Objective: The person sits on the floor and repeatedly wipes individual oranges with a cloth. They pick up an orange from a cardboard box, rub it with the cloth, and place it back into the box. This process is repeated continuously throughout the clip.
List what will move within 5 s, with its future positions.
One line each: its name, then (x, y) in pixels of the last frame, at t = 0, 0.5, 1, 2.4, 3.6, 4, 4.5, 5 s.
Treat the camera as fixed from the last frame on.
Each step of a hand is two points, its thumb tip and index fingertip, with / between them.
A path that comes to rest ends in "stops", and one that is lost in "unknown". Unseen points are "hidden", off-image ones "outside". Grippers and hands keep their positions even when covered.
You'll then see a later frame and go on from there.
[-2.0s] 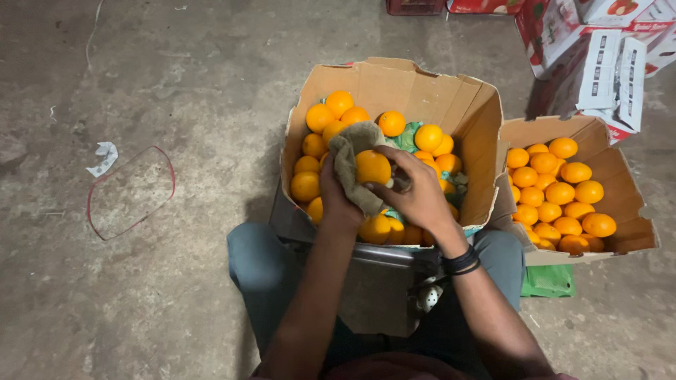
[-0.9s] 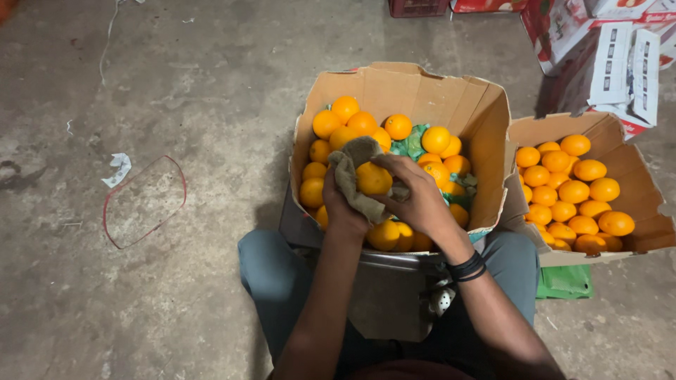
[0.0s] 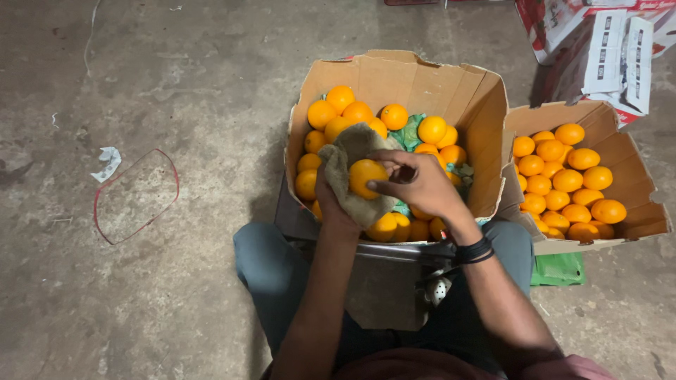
grey-green wiping cloth: (344, 171) (342, 163) (343, 165) (343, 165) (345, 169) (340, 153) (337, 167) (343, 168)
orange: (368, 178) (369, 165) (369, 158) (370, 158) (371, 164) (356, 186) (359, 160) (370, 157)
left hand: (325, 157)/(353, 142) (323, 155)/(354, 137) (324, 154)/(352, 129) (325, 149)/(351, 124) (324, 151)/(351, 130) stops
right hand: (373, 188)/(371, 163) (371, 189)/(373, 148) (368, 182)/(370, 143) (369, 177)/(374, 135) (376, 188)/(357, 148) (368, 194)/(356, 158) (356, 184)/(356, 141) (369, 176)/(365, 141)

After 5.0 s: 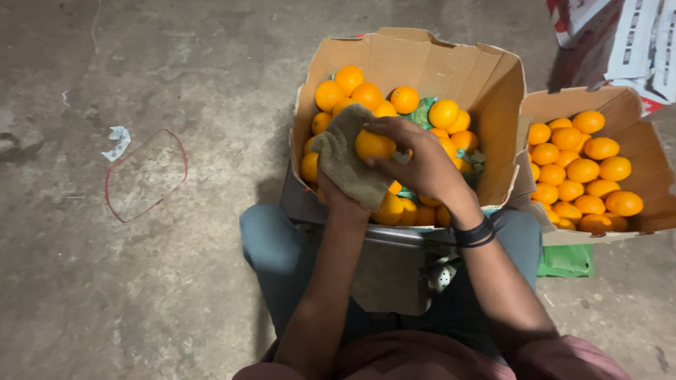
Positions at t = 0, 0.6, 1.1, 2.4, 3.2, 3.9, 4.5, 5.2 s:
grey-green wiping cloth: (346, 155) (344, 152) (340, 154) (339, 149) (342, 144) (340, 148) (345, 142) (346, 159)
orange: (375, 145) (375, 139) (364, 139) (368, 140) (366, 156) (366, 147) (503, 114) (361, 141)
left hand: (323, 139)/(352, 115) (318, 142)/(349, 115) (319, 141)/(350, 114) (316, 138)/(347, 111) (319, 142)/(350, 114) (317, 141)/(349, 114) (308, 142)/(334, 117) (321, 137)/(351, 112)
right hand: (373, 165)/(370, 127) (373, 149)/(376, 117) (374, 137)/(380, 105) (360, 160)/(361, 115) (364, 172)/(350, 129) (370, 146)/(373, 111) (496, 127)/(511, 98) (376, 166)/(377, 124)

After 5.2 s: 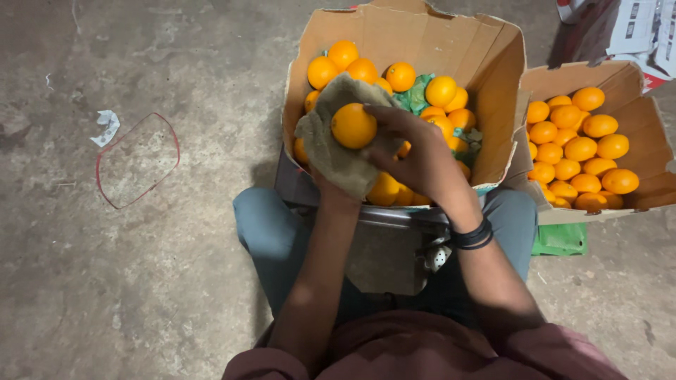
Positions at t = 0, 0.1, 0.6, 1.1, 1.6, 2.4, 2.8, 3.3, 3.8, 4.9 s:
grey-green wiping cloth: (338, 146) (336, 143) (334, 121) (346, 112) (336, 117) (343, 88) (343, 85) (346, 89) (349, 96) (358, 96)
orange: (354, 126) (352, 126) (350, 141) (348, 153) (356, 141) (370, 86) (361, 102) (363, 110) (370, 110) (407, 90)
left hand: (311, 123)/(342, 95) (311, 122)/(342, 95) (311, 122)/(347, 94) (332, 124)/(354, 97) (316, 117)/(347, 92) (322, 75)/(351, 47) (323, 75)/(355, 46) (325, 89)/(358, 61) (326, 93)/(360, 63) (325, 97)/(356, 70)
right hand: (369, 152)/(369, 108) (358, 156)/(360, 106) (365, 136)/(368, 108) (357, 149)/(343, 121) (356, 159)/(347, 116) (382, 94)/(387, 61) (375, 110)/(372, 66) (374, 115)/(368, 80) (365, 124)/(367, 79) (409, 111)/(423, 67)

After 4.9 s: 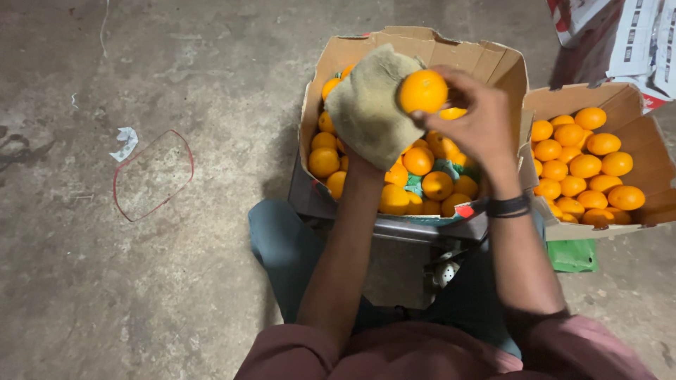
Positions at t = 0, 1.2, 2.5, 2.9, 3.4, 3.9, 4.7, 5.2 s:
grey-green wiping cloth: (373, 106) (361, 95) (357, 112) (356, 111) (361, 110) (352, 113) (360, 106) (358, 106)
orange: (424, 93) hidden (556, 176) stops
orange: hidden (435, 136) (382, 97) (376, 110) (379, 120) (378, 101) (381, 122) (378, 117)
left hand: (343, 106)/(372, 81) (330, 108)/(349, 83) (339, 95)/(372, 73) (344, 98)/(378, 78) (345, 100)/(380, 79) (334, 101)/(368, 76) (350, 101)/(380, 80) (350, 100)/(379, 78)
right hand: (424, 115)/(436, 76) (438, 141)/(424, 131) (387, 94)/(387, 65) (382, 112)/(375, 88) (370, 127)/(365, 101) (371, 120)/(374, 78) (381, 122)/(381, 98) (380, 125)/(376, 91)

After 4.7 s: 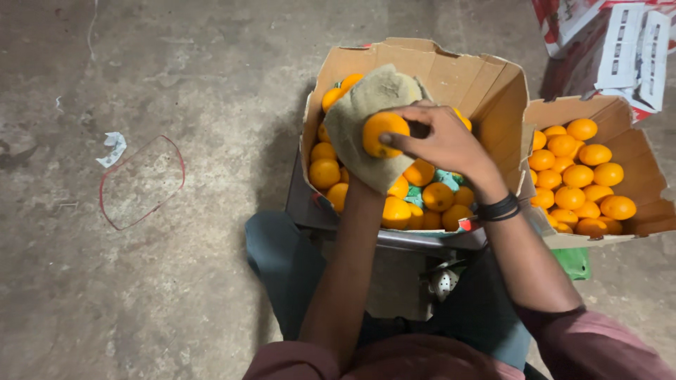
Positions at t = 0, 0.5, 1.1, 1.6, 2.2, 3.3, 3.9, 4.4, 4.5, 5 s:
grey-green wiping cloth: (363, 118) (361, 119) (357, 126) (359, 121) (360, 129) (357, 127) stops
orange: (386, 135) (383, 130) (382, 123) (379, 129) (381, 116) (381, 123) (377, 126) (376, 127) (381, 116) (379, 124)
right hand: (387, 137)/(385, 112) (386, 140)/(381, 105) (382, 118)/(386, 88) (378, 144)/(372, 102) (383, 112)/(387, 82) (384, 130)/(375, 99) (384, 122)/(381, 96) (379, 135)/(373, 106) (386, 109)/(386, 86) (384, 126)/(378, 98)

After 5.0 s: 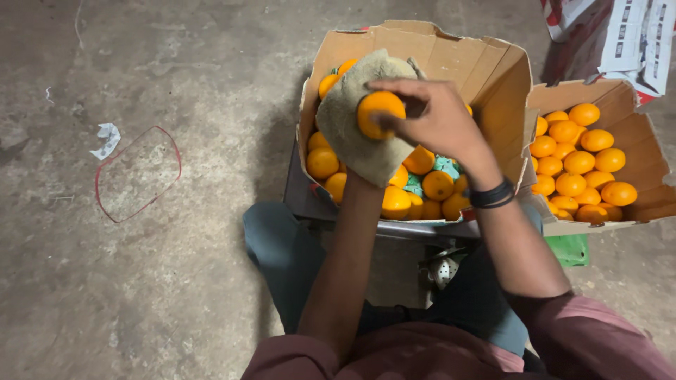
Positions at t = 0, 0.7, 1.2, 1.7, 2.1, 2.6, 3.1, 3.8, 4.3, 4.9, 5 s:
orange: (380, 115) (373, 108) (375, 113) (386, 111) (376, 109) (378, 107) (423, 141) hidden hidden hidden hidden
orange: (419, 159) (419, 159) (419, 159) (419, 159) (419, 159) (419, 159) (419, 159) (419, 159) (419, 153) (379, 107) (383, 102)
right hand: (386, 117)/(380, 87) (381, 95)/(388, 80) (377, 113)/(376, 95) (376, 122)/(380, 87) (378, 134)/(374, 83) (370, 121)/(380, 83) (432, 155)/(418, 118) (470, 114)/(481, 83) (419, 164)/(415, 135) (401, 117)/(402, 77) (391, 125)/(385, 87)

